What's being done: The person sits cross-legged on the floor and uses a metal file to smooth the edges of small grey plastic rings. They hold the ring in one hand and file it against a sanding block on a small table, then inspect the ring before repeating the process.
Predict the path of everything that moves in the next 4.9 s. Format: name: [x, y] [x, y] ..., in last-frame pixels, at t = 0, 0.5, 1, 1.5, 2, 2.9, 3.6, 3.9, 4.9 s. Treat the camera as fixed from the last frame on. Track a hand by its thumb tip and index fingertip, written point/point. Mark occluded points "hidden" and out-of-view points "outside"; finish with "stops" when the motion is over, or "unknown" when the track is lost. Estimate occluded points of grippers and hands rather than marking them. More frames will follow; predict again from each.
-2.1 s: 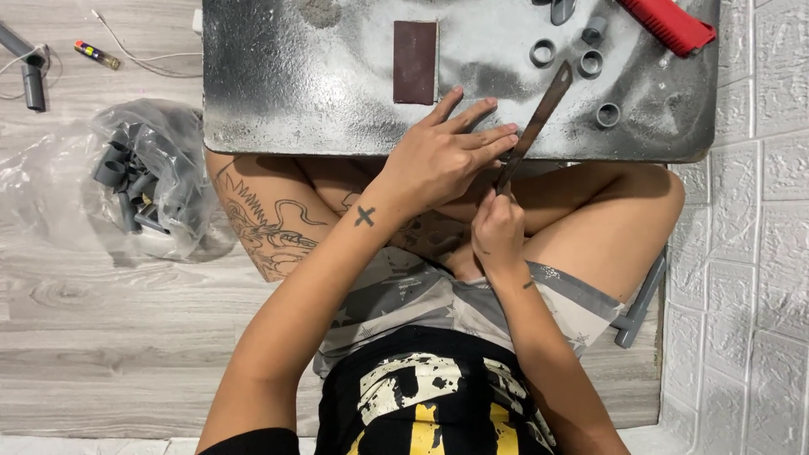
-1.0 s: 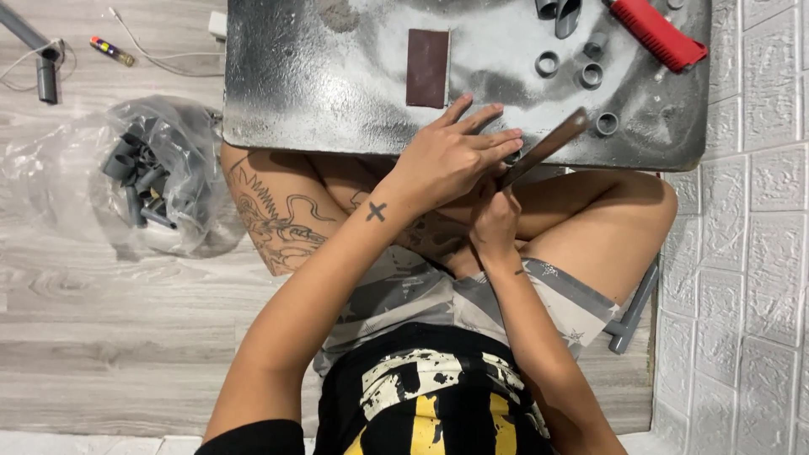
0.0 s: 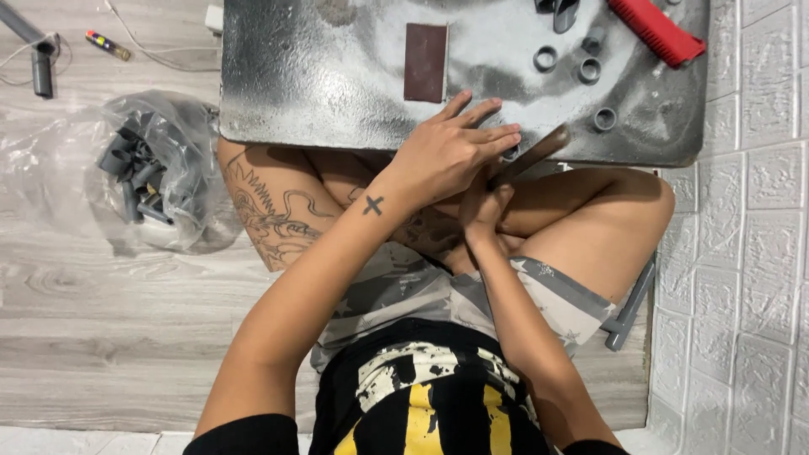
long flat metal file blade with black handle: [527, 157] [533, 155] [533, 140] [535, 126] [539, 139] [540, 117] [542, 125] [546, 121] [524, 148]
right hand: [483, 161]/[468, 174] [482, 164]/[476, 179] [492, 168]/[478, 182] [493, 179]/[486, 190] [497, 176]/[487, 195] [496, 183]/[491, 183] [496, 180]/[490, 188] [495, 179]/[489, 190] [487, 170]/[475, 185]

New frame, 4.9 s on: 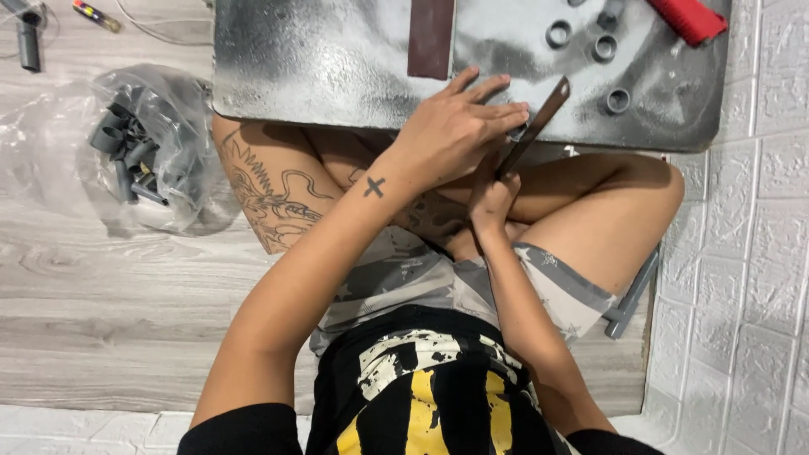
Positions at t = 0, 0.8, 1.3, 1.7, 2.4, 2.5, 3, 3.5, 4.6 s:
long flat metal file blade with black handle: [532, 130] [520, 129] [528, 124] [530, 114] [541, 95] [546, 91] [509, 115] [491, 143] [539, 127]
small grey plastic ring: [517, 131] [517, 129] [518, 108] [521, 111] [522, 93] [532, 87] [499, 126] [485, 159] [504, 193]
left hand: [492, 133]/[520, 110] [505, 137]/[525, 111] [515, 121]/[522, 105] [515, 116]/[517, 99] [521, 103]/[531, 87] [527, 100]/[541, 71] [508, 136]/[501, 116] [479, 167]/[480, 149] [484, 187]/[484, 179]
right hand: [492, 154]/[480, 169] [492, 178]/[482, 197] [526, 220]/[515, 202] [531, 212]/[523, 219] [547, 203]/[526, 222] [549, 213]/[527, 231] [520, 261]/[503, 269] [514, 296]/[493, 301] [536, 285]/[522, 294]

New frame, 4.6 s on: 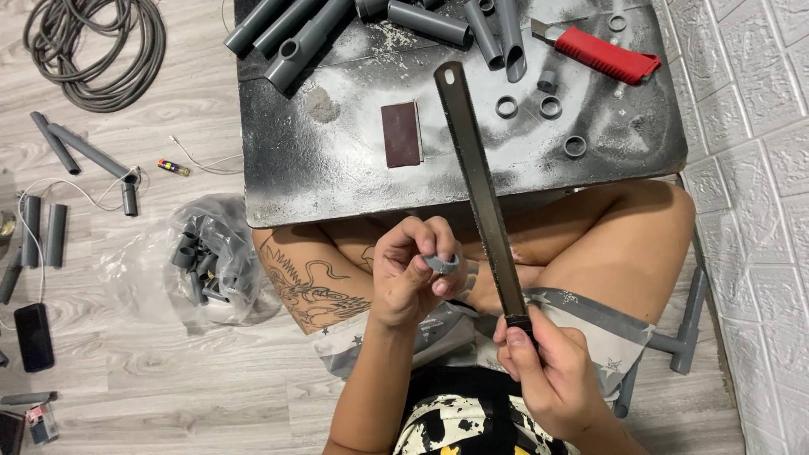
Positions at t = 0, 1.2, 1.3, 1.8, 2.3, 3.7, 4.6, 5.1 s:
long flat metal file blade with black handle: [482, 197] [496, 169] [490, 165] [483, 161] [479, 160] stops
small grey plastic ring: [441, 263] [473, 200] [472, 186] [474, 181] stops
left hand: [421, 262]/[425, 254] [466, 198]/[475, 191] [473, 189]/[470, 189] [475, 187]/[468, 168] [471, 183]/[470, 181] [471, 186]/[471, 185] [470, 187]/[471, 177] [470, 187]/[471, 187]
right hand: [508, 336]/[497, 346] [519, 265]/[504, 275] [510, 255]/[499, 261] [496, 246]/[495, 245] [493, 248]/[493, 244] [489, 248]/[488, 247] stops

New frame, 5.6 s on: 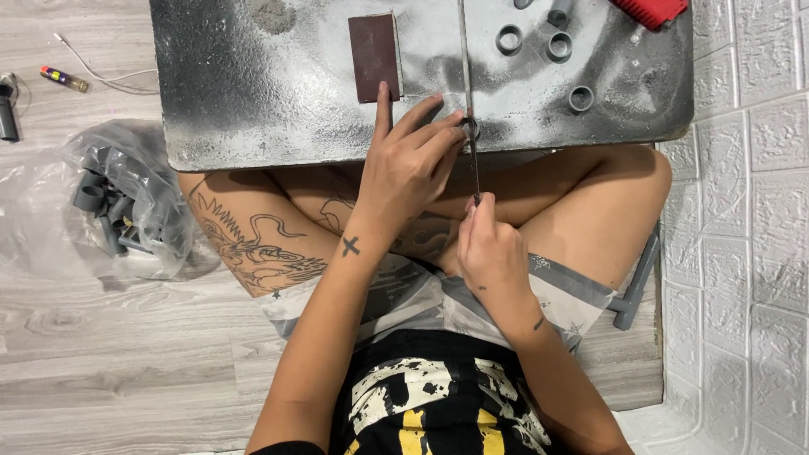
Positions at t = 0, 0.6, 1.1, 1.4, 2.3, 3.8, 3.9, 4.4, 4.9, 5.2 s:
long flat metal file blade with black handle: [469, 99] [472, 113] [478, 126] [479, 109] [449, 112] [426, 143] [420, 149] [408, 161] [451, 115] [436, 129]
small grey plastic ring: [469, 128] [471, 134] [470, 154] [464, 170] [453, 173] [410, 142] [400, 138] [380, 133] [437, 159] [430, 158]
left hand: [460, 135]/[460, 134] [469, 156]/[467, 137] [469, 176]/[476, 125] [462, 186]/[472, 132] [441, 174]/[477, 149] [395, 150]/[421, 114] [385, 147]/[409, 111] [363, 142]/[389, 103] [423, 168]/[445, 131] [416, 161]/[446, 129]
right hand: [472, 210]/[471, 212] [479, 223]/[479, 214] [493, 249]/[486, 239] [489, 261]/[477, 248] [471, 264]/[471, 254] [456, 272]/[448, 262] [453, 273]/[445, 261] [446, 278]/[437, 268] [468, 259]/[466, 252] [460, 268]/[456, 262]

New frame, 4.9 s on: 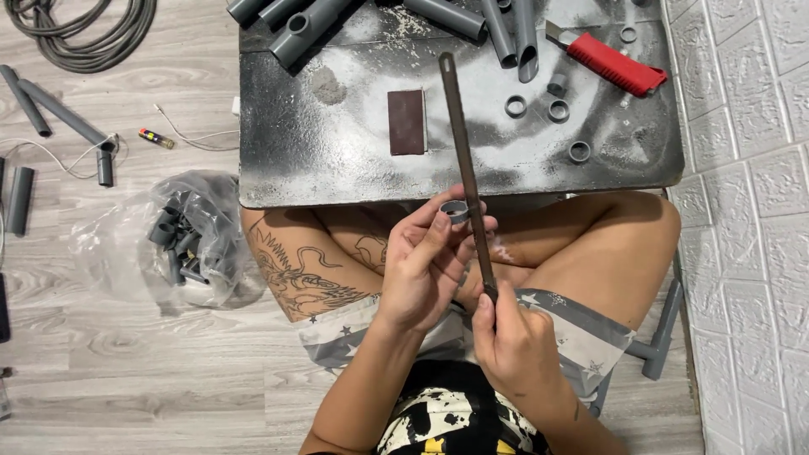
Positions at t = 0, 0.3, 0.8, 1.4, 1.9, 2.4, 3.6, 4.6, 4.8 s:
long flat metal file blade with black handle: [468, 177] [455, 188] [454, 184] [454, 180] [437, 207] [431, 200] [427, 196] [484, 190] [533, 180]
small grey plastic ring: [455, 211] [449, 211] [447, 214] [447, 212] [423, 200] [419, 198] [415, 194] [421, 181] [436, 184]
left hand: [443, 218]/[462, 189] [438, 213]/[463, 188] [437, 216]/[462, 197] [436, 215]/[458, 194] [415, 203]/[437, 185] [408, 200]/[426, 175] [403, 197]/[427, 173] [425, 186]/[425, 172] [450, 184]/[447, 172]
right hand: [484, 300]/[483, 294] [477, 308]/[473, 303] [474, 306]/[473, 300] [472, 297]/[472, 284] [465, 303]/[460, 295] [464, 305]/[457, 294] [466, 295]/[460, 291] [508, 309]/[495, 319] [540, 303]/[521, 309]

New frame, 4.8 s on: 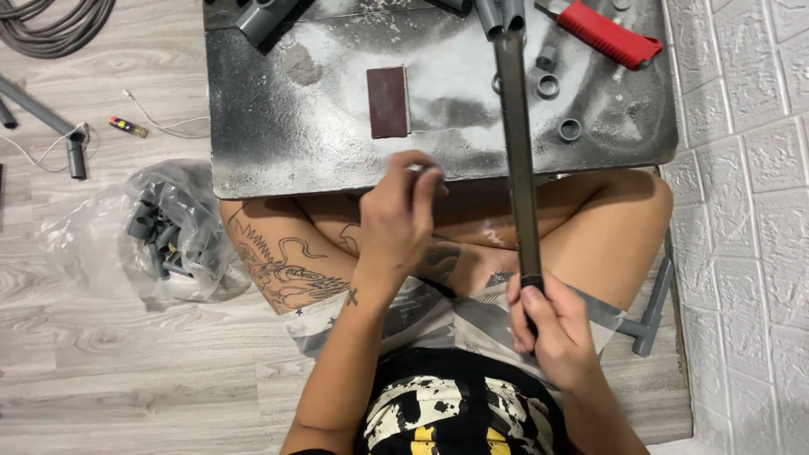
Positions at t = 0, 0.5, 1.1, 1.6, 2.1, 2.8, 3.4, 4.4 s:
long flat metal file blade with black handle: [521, 164] [504, 176] [475, 156] [477, 151] [477, 157] [497, 223] [500, 234] [498, 232]
small grey plastic ring: [418, 172] [470, 156] stops
left hand: [433, 172]/[430, 158] [458, 142]/[464, 124] [466, 163]/[469, 156] [465, 163]/[466, 163] stops
right hand: [528, 291]/[509, 298] [516, 264]/[511, 268] [487, 243]/[488, 245] [491, 242]/[488, 244] [488, 247]/[486, 246] [517, 311]/[514, 309] [516, 326]/[515, 326] [521, 323]/[523, 330]

